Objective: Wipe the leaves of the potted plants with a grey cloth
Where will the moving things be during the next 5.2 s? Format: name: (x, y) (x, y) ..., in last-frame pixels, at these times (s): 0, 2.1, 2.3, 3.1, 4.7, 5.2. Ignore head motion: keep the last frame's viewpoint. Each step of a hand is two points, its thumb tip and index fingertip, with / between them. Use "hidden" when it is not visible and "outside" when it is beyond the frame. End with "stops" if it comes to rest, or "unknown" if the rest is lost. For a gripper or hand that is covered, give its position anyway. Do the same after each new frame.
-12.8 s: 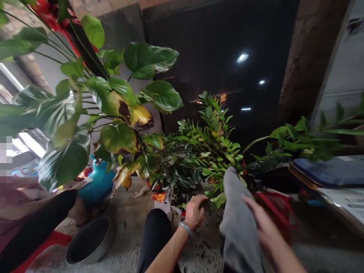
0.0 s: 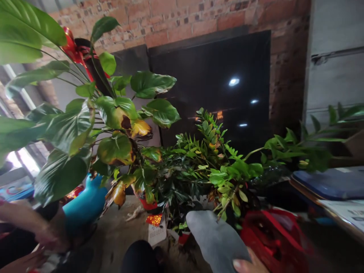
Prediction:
grey cloth: hidden (255, 227) hidden hidden (239, 262) (230, 269)

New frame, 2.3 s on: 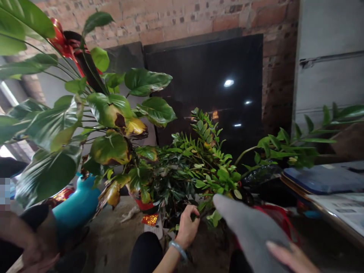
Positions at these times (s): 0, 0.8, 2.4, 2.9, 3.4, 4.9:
grey cloth: hidden hidden (234, 255) (226, 262) (244, 213) (204, 242)
left hand: (195, 221)/(197, 217) (200, 227)/(202, 224) (193, 219)/(195, 215) (191, 207)/(193, 205) (194, 216)/(195, 211) (168, 216)/(169, 210)

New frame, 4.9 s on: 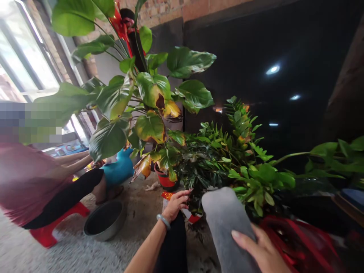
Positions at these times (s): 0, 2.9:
grey cloth: (229, 231) (195, 191)
left hand: (191, 197)/(190, 192) (182, 188)/(185, 193)
right hand: (236, 219)/(233, 215) (195, 184)/(195, 185)

